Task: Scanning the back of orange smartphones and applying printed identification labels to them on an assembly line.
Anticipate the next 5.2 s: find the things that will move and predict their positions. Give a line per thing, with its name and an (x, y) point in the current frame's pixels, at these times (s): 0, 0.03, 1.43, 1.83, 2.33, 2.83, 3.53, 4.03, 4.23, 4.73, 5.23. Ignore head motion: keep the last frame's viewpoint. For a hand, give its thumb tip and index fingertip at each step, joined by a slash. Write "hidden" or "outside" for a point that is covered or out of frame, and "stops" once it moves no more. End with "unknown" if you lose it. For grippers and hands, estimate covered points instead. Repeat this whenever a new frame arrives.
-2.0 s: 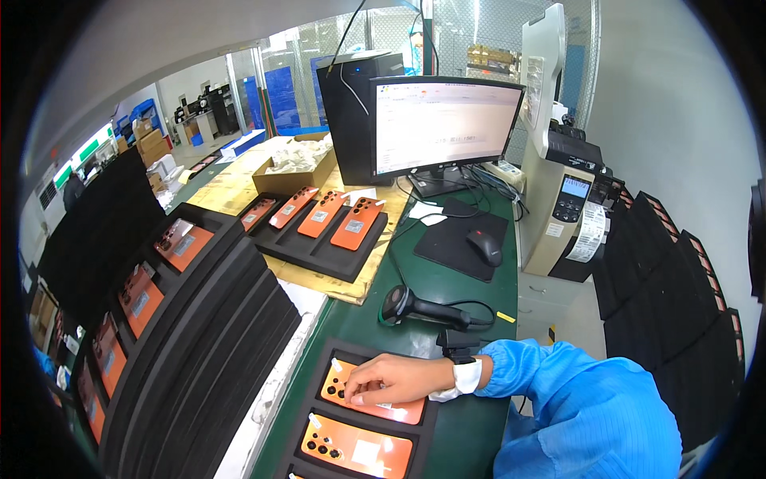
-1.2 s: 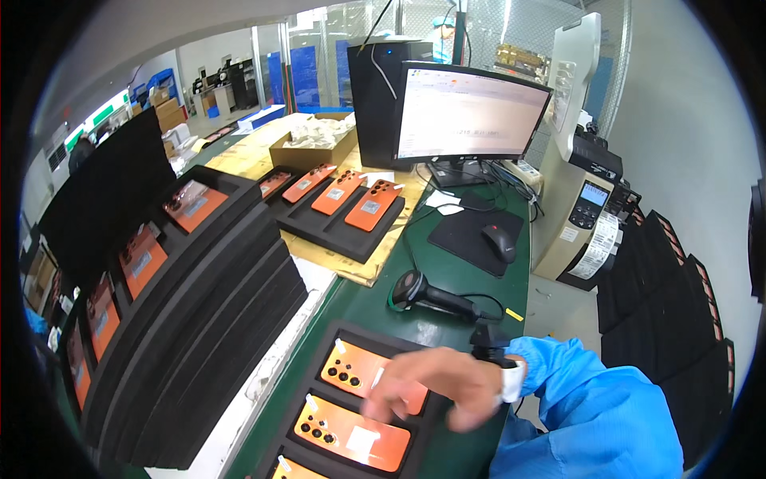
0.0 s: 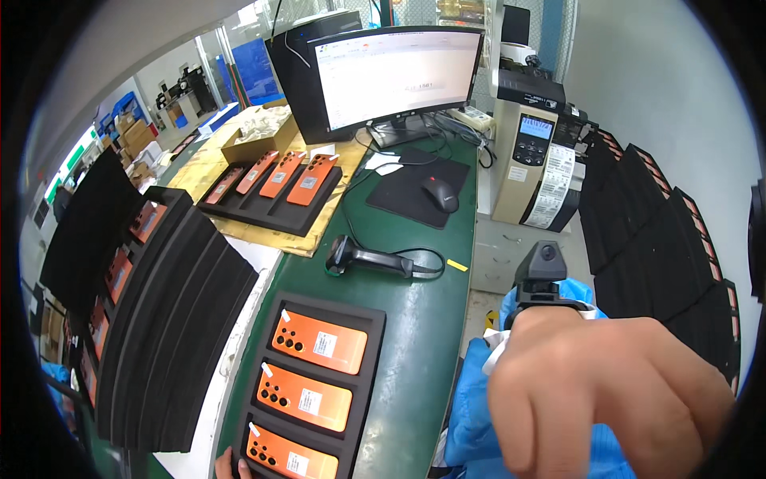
orange smartphone: (318, 341) (318, 341) (318, 341) (318, 341) (318, 341) (318, 341) (318, 341) (318, 341) (318, 341) (359, 377) (363, 396)
white printed label strip: (552, 187) (552, 187) (553, 187) (572, 189) (453, 331) (349, 448) (353, 425) (361, 412) (349, 406) (420, 412) (402, 432)
white barcode label: hidden hidden hidden hidden hidden hidden hidden hidden (378, 378) (399, 322) (352, 361)
left hand: (240, 461)/(231, 450) (240, 461)/(230, 450) (228, 464)/(227, 456) (236, 471)/(227, 452) outside/(244, 470) (307, 472)/(308, 469) (351, 411)/(350, 410) (356, 408)/(349, 410) (347, 409)/(342, 411) (417, 397)/(411, 393) (400, 437)/(395, 418)
right hand: (698, 429)/(674, 447) (700, 427)/(678, 443) (564, 167)/(561, 167) (563, 185)/(565, 186) (461, 342)/(450, 332) (382, 433)/(366, 424) (365, 398)/(362, 391) (354, 382)/(361, 375) (372, 367)/(372, 361) (407, 315)/(400, 311) (383, 361)/(363, 349)

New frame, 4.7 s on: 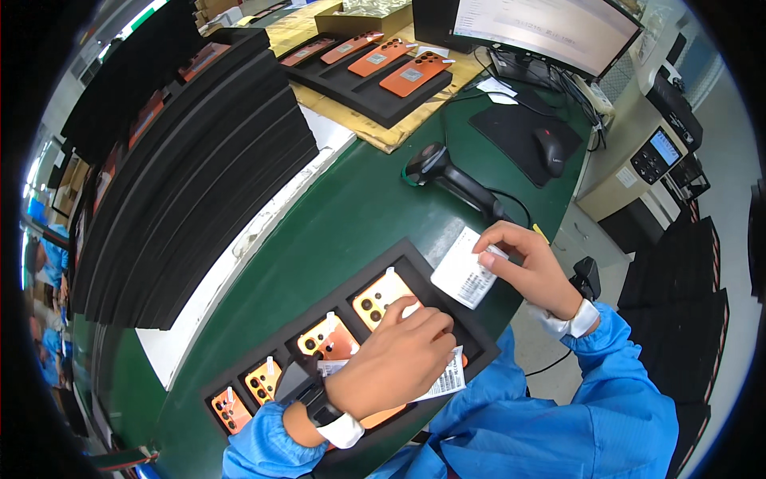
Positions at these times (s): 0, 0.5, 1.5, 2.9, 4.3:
orange smartphone: (393, 307) (394, 336) (356, 271) stops
orange smartphone: (333, 345) (333, 345) (333, 345) (333, 345) (304, 347)
white printed label strip: (443, 376) (421, 396) (356, 386) (330, 367) (353, 403)
white barcode label: (468, 268) (399, 291) hidden hidden hidden
white barcode label: hidden hidden hidden (380, 324) (311, 314)
left hand: (449, 360)/(444, 351) (416, 401)/(421, 378) (364, 370)/(347, 374) (322, 373)/(320, 366) (346, 400)/(338, 394)
right hand: (481, 265)/(474, 256) (434, 305)/(418, 282) (400, 378)/(370, 334) (378, 305)/(377, 297) (326, 321)/(321, 309)

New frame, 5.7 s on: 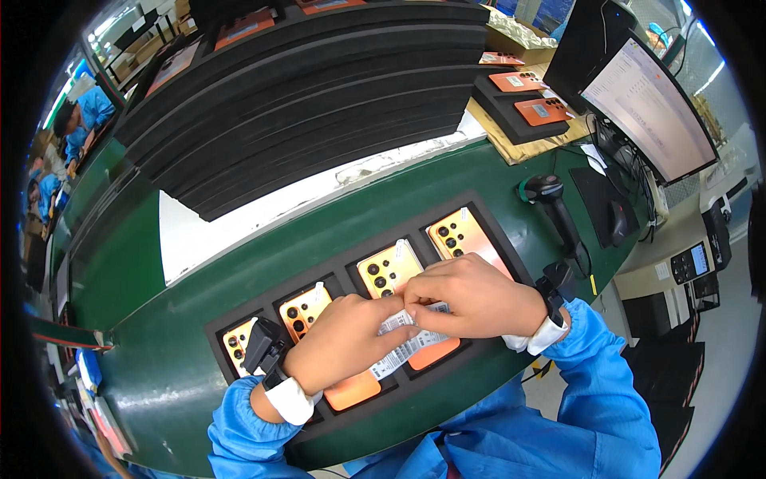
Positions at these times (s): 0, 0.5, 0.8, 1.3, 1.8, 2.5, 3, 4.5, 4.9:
orange smartphone: (326, 345) (326, 345) (326, 345) (308, 316) (304, 321) (329, 352) stops
orange smartphone: (243, 345) (243, 345) (243, 345) (243, 345) (243, 345) (243, 345) (256, 372) (265, 397) (262, 403)
white printed label strip: (401, 345) (406, 317) (389, 349) (364, 399) (348, 409) (313, 323) (321, 320) (300, 321) (251, 346)
white barcode label: hidden (444, 306) (466, 264) (377, 301) (327, 302) hidden hidden hidden hidden
left hand: (414, 328)/(407, 314) (407, 310)/(399, 309) (380, 336)/(374, 334) (362, 388)/(354, 381) (348, 398)/(339, 392) (256, 315)/(252, 313) (251, 327)/(251, 324) (274, 380)/(255, 381) (264, 384)/(244, 386)
right hand: (419, 312)/(423, 308) (425, 282)/(429, 279) (470, 263)/(469, 253) (402, 308)/(387, 284) (357, 357)/(331, 316) (326, 325)/(313, 298) (345, 317)/(323, 304) (330, 330)/(315, 316) (289, 370)/(272, 345)

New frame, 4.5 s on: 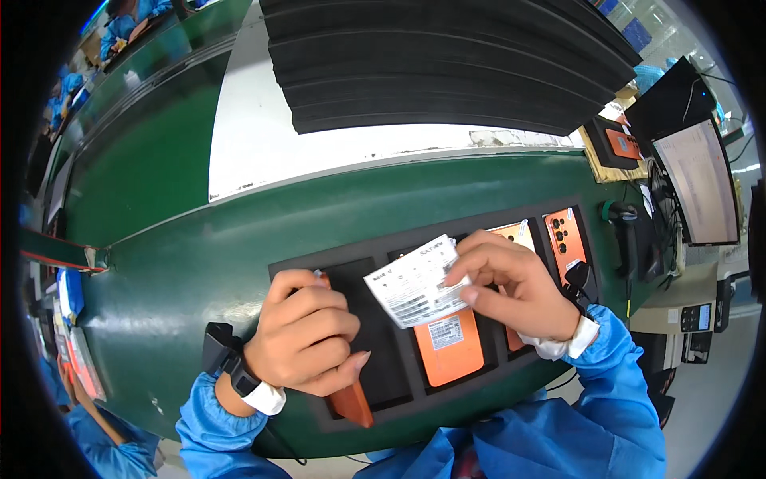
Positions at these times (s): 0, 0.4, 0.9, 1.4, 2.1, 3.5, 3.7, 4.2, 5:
orange smartphone: (569, 248) (569, 248) (569, 248) (569, 248) (569, 248) (602, 11) (595, 3) stops
orange smartphone: (517, 269) (517, 269) (517, 269) (517, 269) (517, 269) outside outside stops
orange smartphone: (444, 329) (444, 329) (444, 329) (444, 329) (444, 329) outside outside outside outside
orange smartphone: (343, 371) (334, 378) (323, 362) (339, 351) (360, 337) outside outside outside outside
black foam tray: (485, 314) (485, 314) (485, 314) (485, 314) (485, 302) outside outside outside outside
white printed label strip: (419, 283) (344, 305) (345, 303) (339, 296) hidden hidden hidden hidden hidden
left hand: (362, 351)/(335, 351) (347, 355)/(316, 356) (337, 382)/(307, 356) unknown
right hand: (457, 298)/(441, 280) (398, 342)/(373, 307) (383, 355)/(370, 303) (376, 351)/(363, 297) (584, 274)/(586, 254) (636, 44)/(616, 33) (634, 39)/(616, 25) (634, 34)/(608, 20) (635, 44)/(609, 31)

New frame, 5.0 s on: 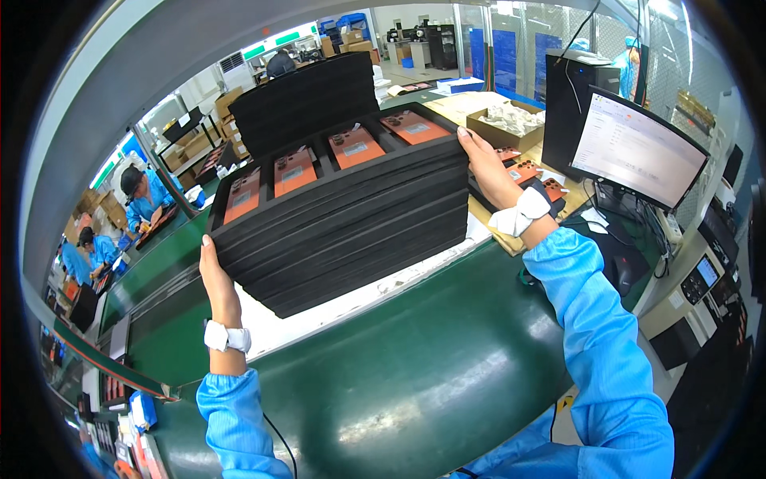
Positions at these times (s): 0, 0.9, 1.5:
left hand: (203, 234)/(222, 226) (248, 285)/(253, 274) (256, 293)/(267, 281)
right hand: (460, 128)/(447, 129) (483, 192)/(473, 186) (487, 162)/(479, 157)

